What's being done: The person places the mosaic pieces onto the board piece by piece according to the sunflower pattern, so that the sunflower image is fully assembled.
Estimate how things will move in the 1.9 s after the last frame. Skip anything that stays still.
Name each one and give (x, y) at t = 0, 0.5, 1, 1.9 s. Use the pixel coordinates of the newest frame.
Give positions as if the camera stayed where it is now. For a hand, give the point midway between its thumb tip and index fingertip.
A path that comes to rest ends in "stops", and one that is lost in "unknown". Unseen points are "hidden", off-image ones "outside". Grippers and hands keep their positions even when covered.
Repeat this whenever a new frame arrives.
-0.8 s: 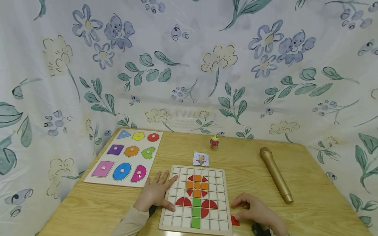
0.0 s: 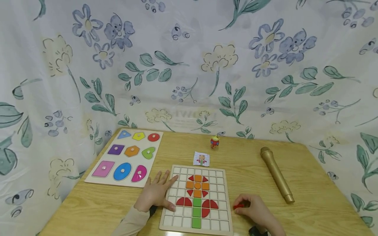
red quarter-circle mosaic piece: (238, 206) (234, 196) (211, 196) (199, 198)
right hand: (229, 208) (231, 193) (213, 196) (196, 200)

